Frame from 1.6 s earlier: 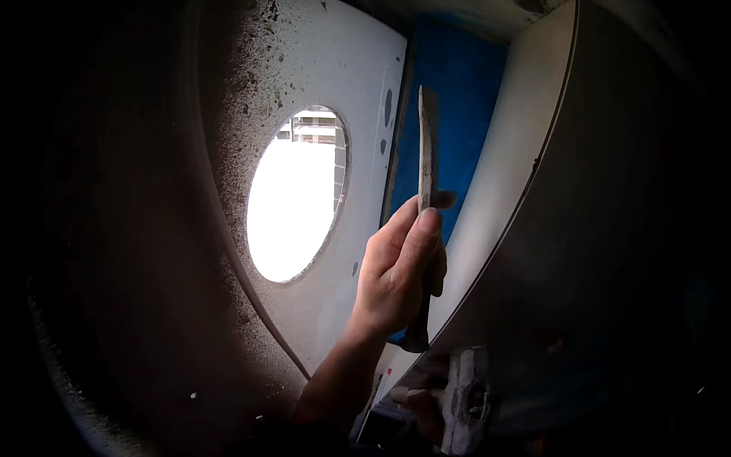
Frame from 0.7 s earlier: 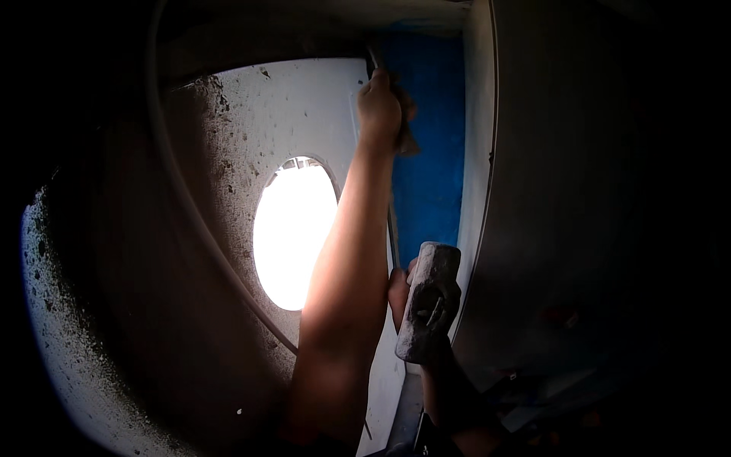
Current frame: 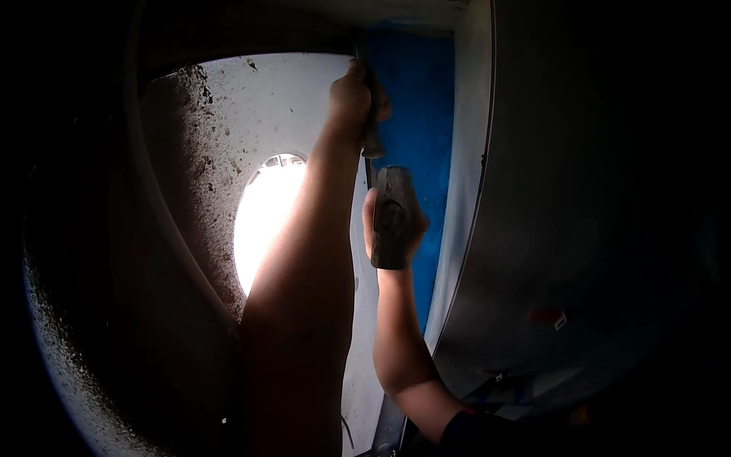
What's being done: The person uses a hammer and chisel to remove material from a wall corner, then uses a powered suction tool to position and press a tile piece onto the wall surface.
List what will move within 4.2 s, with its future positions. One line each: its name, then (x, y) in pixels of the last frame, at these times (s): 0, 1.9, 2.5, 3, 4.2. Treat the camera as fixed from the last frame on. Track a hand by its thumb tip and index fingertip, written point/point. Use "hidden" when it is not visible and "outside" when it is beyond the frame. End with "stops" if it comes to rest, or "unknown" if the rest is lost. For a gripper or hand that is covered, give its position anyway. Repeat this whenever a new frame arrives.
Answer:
steel chisel: (369, 101) (346, 96) (365, 87) stops
short-handled sledge hammer: (393, 217) (365, 236) (367, 186) (385, 257) (373, 293)
left hand: (355, 61)/(374, 83) (346, 54)/(352, 81) (350, 50)/(363, 72) stops
right hand: (373, 193)/(379, 189) (339, 232)/(360, 225) (347, 191)/(354, 191) (354, 200)/(361, 200) (345, 221)/(357, 226)

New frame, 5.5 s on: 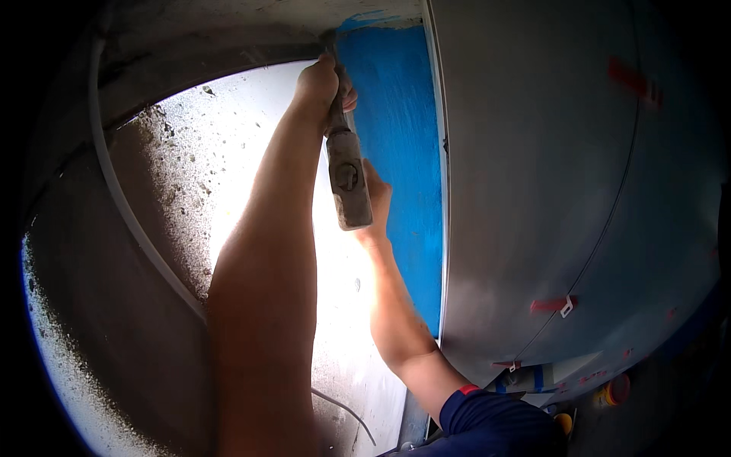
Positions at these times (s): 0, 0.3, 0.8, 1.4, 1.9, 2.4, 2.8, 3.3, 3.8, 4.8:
steel chisel: (338, 85) (343, 82) (347, 75) (323, 75) (349, 106) (350, 78) (353, 73) (354, 73) (361, 78) (371, 81)
short-handled sledge hammer: (348, 179) (346, 175) (358, 162) (328, 159) (357, 246) (381, 173) (386, 156) (403, 178) (383, 186) (421, 230)
left hand: (329, 60)/(336, 82) (329, 56)/(337, 75) (335, 54)/(340, 66) (319, 52)/(327, 70) (339, 77)/(348, 85) (346, 53)/(346, 59) (346, 48)/(346, 54) (345, 44)/(349, 52) (355, 52)/(358, 65) (358, 61)/(359, 66)
right hand: (338, 194)/(347, 195) (336, 196)/(348, 197) (340, 185)/(347, 183) (325, 182)/(337, 185) (344, 252)/(348, 247) (347, 180)/(358, 175) (355, 170)/(358, 169) (349, 181)/(358, 168) (351, 205)/(363, 188) (366, 201)/(373, 192)

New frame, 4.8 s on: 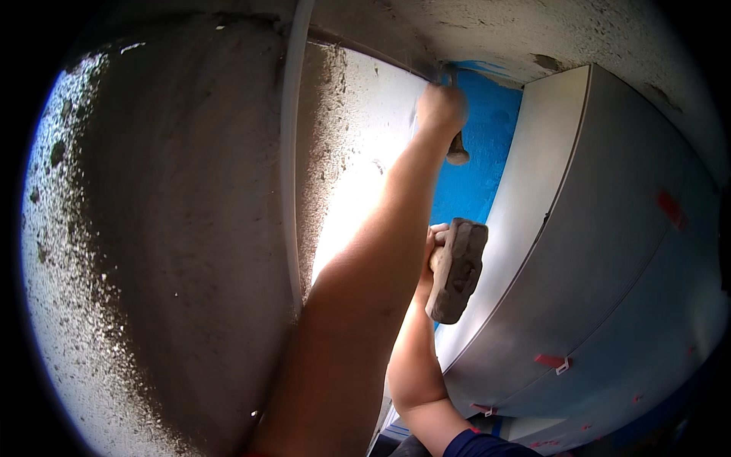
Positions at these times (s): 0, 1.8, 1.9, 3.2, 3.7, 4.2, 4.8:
steel chisel: (455, 120) (458, 122) (445, 97) (431, 121) (434, 121) (443, 126) (435, 121)
short-handled sledge hammer: (457, 271) (484, 229) (459, 170) (432, 239) (428, 232) (441, 269) (421, 227)
left hand: (452, 97)/(449, 102) (441, 73)/(449, 85) (440, 74)/(447, 86) (423, 77)/(441, 104) (430, 81)/(446, 109) (429, 76)/(443, 107) (432, 74)/(445, 101)
right hand: (416, 228)/(426, 222) (427, 196)/(435, 187) (424, 197)/(432, 190) (403, 220)/(414, 219) (407, 231)/(413, 237) (414, 241)/(421, 235) (410, 227)/(416, 235)

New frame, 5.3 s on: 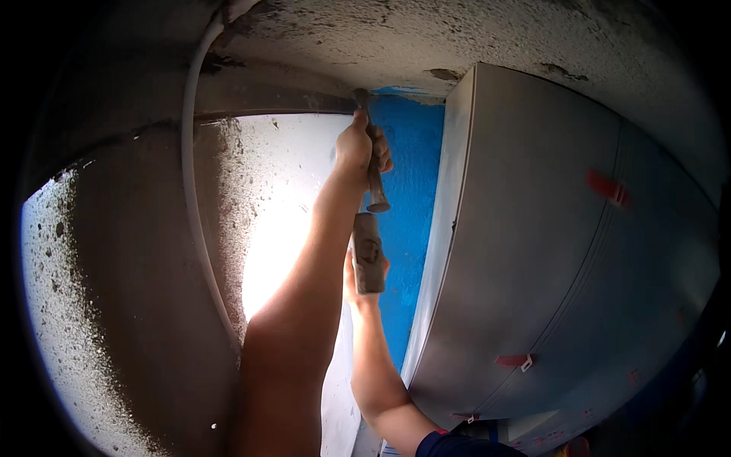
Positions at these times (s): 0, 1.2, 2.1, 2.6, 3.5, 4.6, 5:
steel chisel: (371, 151) (387, 157) (390, 156) (389, 166) (364, 161) (373, 158) (374, 164)
short-handled sledge hammer: (368, 252) (407, 314) (416, 341) (403, 333) (388, 309) (382, 267) (383, 286)
left hand: (356, 111)/(372, 134) (375, 114)/(387, 137) (375, 116)/(390, 137) (369, 120)/(389, 144) (359, 117)/(375, 143) (367, 114)/(378, 137) (366, 115)/(375, 139)
right hand: (343, 253)/(351, 247) (373, 276)/(377, 280) (371, 295)/(369, 305) (353, 311)/(353, 311) (355, 285)/(366, 285) stops

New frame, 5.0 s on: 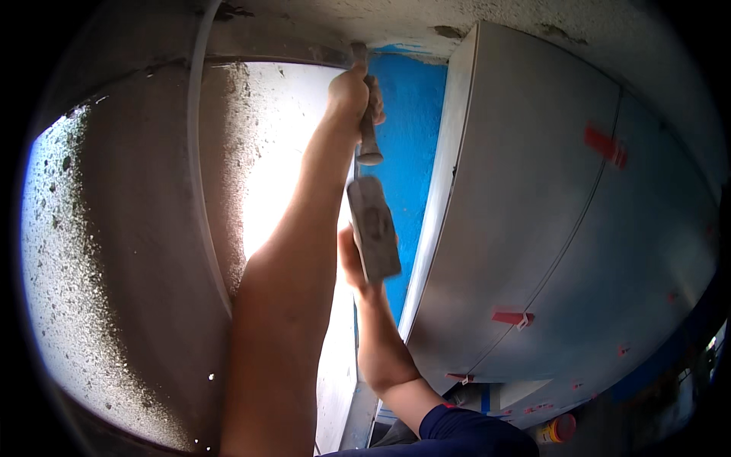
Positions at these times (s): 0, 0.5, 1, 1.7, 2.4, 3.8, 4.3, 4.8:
steel chisel: (367, 106) (358, 96) (360, 87) (375, 94) (371, 105) (366, 99) (364, 93) (376, 114)
short-handled sledge hammer: (373, 227) (357, 198) (360, 182) (376, 190) (363, 235) (372, 238) (370, 180) (365, 242)
left hand: (359, 59)/(367, 81) (353, 58)/(362, 80) (354, 54)/(370, 70) (367, 57)/(379, 77) (364, 67)/(379, 89) (362, 57)/(372, 80) (363, 58)/(371, 77) (363, 70)/(380, 92)
right hand: (345, 223)/(354, 222) (332, 209)/(344, 206) (336, 188)/(346, 186) (347, 189)/(362, 176) (340, 238)/(345, 234) (343, 212)/(355, 201) (347, 184)/(358, 186) (347, 243)/(353, 241)

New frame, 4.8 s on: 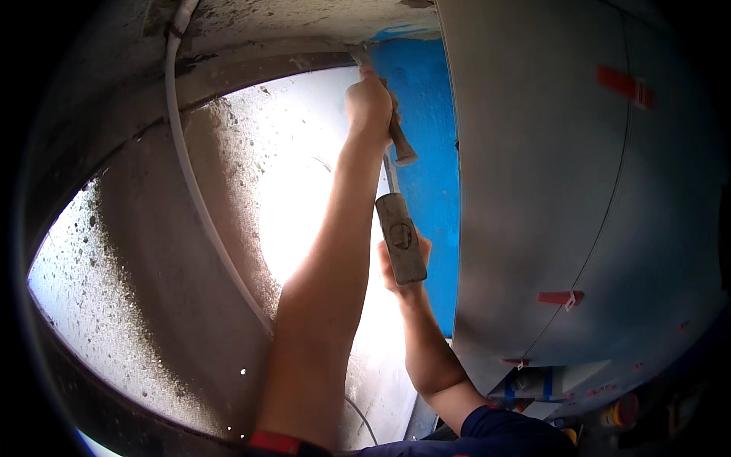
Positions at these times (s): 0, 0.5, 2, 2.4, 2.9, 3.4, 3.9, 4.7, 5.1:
steel chisel: (388, 109) (375, 106) (359, 104) (358, 104) (365, 107) (368, 119) (361, 111) (362, 105) (364, 102)
short-handled sledge hammer: (401, 238) (409, 275) (398, 221) (425, 303) (429, 268) (401, 265) (393, 256) (391, 237) (394, 229)
left hand: (363, 69)/(387, 86) (344, 63)/(366, 77) (334, 61)/(358, 80) (328, 54)/(351, 72) (336, 60)/(365, 78) (343, 72)/(369, 92) (339, 64)/(366, 85) (342, 62)/(367, 79) (349, 58)/(366, 77)
right hand: (382, 240)/(389, 238) (367, 268)/(384, 263) (361, 227)/(372, 226) (365, 258)/(377, 253) (381, 256)/(387, 263) (362, 261)/(382, 256) (364, 230)/(375, 221) (362, 228)/(379, 223) (361, 230)/(378, 231)

